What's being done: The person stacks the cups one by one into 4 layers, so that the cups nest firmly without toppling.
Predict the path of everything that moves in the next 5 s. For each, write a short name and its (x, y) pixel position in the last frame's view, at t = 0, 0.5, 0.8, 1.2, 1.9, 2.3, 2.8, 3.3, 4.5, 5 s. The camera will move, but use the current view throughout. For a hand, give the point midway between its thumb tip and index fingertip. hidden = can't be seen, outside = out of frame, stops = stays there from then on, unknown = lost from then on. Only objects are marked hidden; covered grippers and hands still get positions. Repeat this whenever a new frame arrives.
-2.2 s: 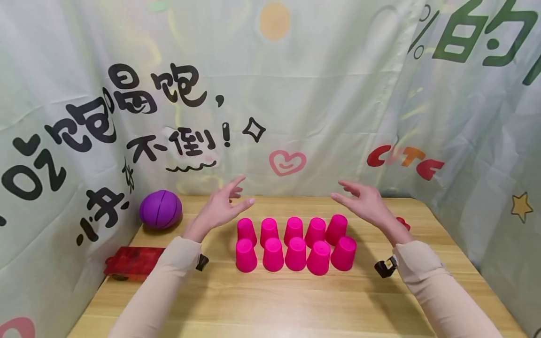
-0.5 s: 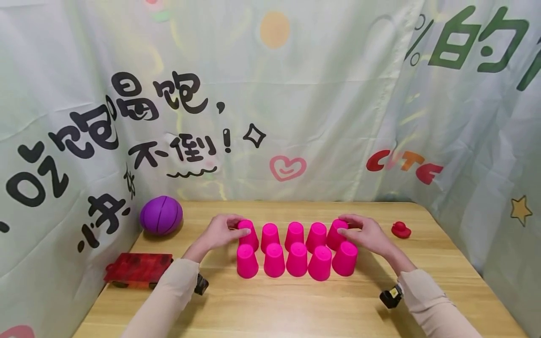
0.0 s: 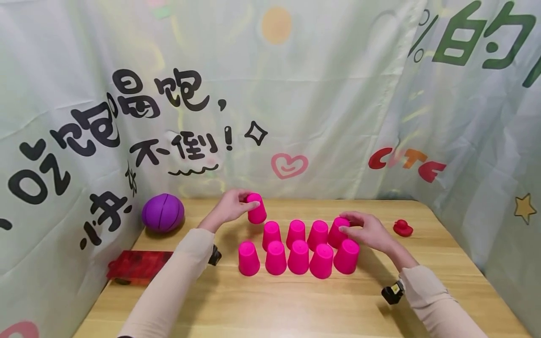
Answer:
pink plastic cup: (256, 208) (269, 198) (272, 197) (276, 205) stops
pink plastic cup: (338, 232) (339, 231) (339, 231) (339, 231) (339, 230) (339, 231) (333, 214) (317, 201) (300, 203) (297, 205)
left hand: (262, 201) (277, 192) (279, 191) (284, 199) (284, 201) (278, 191) (267, 202) (258, 222) (250, 250) (251, 254)
right hand: (345, 223) (345, 223) (346, 223) (346, 223) (346, 223) (345, 225) (341, 207) (324, 194) (304, 196) (300, 199)

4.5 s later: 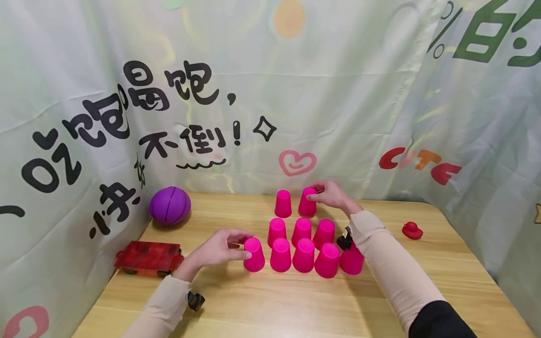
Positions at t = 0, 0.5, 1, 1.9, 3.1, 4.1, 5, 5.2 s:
pink plastic cup: (254, 254) (254, 254) (254, 254) (254, 226) (264, 203) stops
left hand: (256, 247) (257, 251) (258, 251) (260, 221) (269, 197) stops
right hand: (312, 194) (307, 198) (307, 197) (333, 197) (361, 241) (362, 254) stops

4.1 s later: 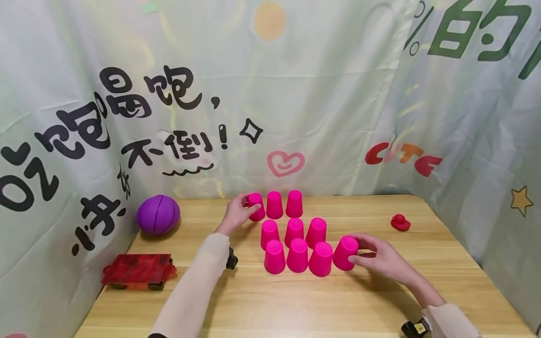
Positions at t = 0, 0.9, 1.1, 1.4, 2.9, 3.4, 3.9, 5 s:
pink plastic cup: (346, 253) (345, 253) (345, 253) (347, 242) (324, 205) (316, 204) stops
left hand: (260, 201) (260, 201) (259, 201) (254, 200) (267, 228) (271, 230) (273, 231) (272, 223)
right hand: (353, 249) (352, 250) (352, 249) (354, 237) (330, 202) (321, 201) (318, 201) (327, 196)

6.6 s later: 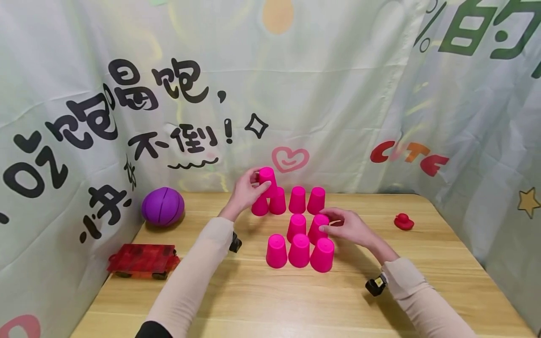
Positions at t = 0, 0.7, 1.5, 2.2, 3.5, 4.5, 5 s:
pink plastic cup: (319, 227) (319, 226) (318, 223) (316, 198) (314, 182) stops
left hand: (271, 176) (271, 176) (271, 175) (264, 176) (265, 228) (280, 245) (283, 244)
right hand: (325, 222) (325, 223) (325, 218) (323, 192) (318, 175) stops

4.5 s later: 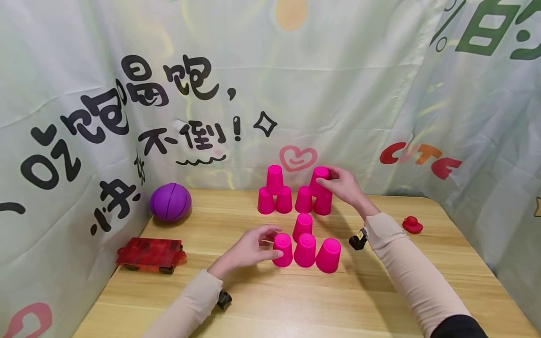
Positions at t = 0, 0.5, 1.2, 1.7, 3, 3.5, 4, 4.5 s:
pink plastic cup: (282, 250) (283, 249) (285, 223) (291, 201) (300, 180) stops
left hand: (286, 244) (290, 243) (292, 216) (298, 194) (307, 174) (305, 171) (303, 169) (306, 162)
right hand: (324, 174) (327, 173) (339, 187) (340, 209) (338, 251) stops

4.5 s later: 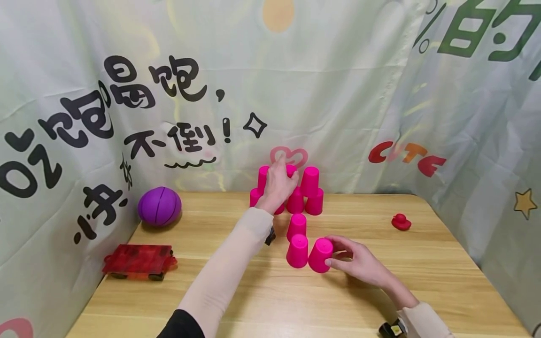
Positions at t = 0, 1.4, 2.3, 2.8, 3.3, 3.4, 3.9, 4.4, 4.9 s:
pink plastic cup: (320, 255) (320, 217) (308, 164) (304, 159) stops
pink plastic cup: (297, 251) (297, 251) (298, 252) (298, 253) (298, 253) (298, 253) (298, 253) (287, 243) (272, 205)
left hand: (297, 162) (294, 228) (304, 249) (305, 250) (305, 251) (304, 251) (305, 252) (295, 238) (278, 202)
right hand: (329, 251) (326, 213) (315, 162) (310, 155) (308, 154) (307, 153) (307, 153) (319, 156) (322, 176)

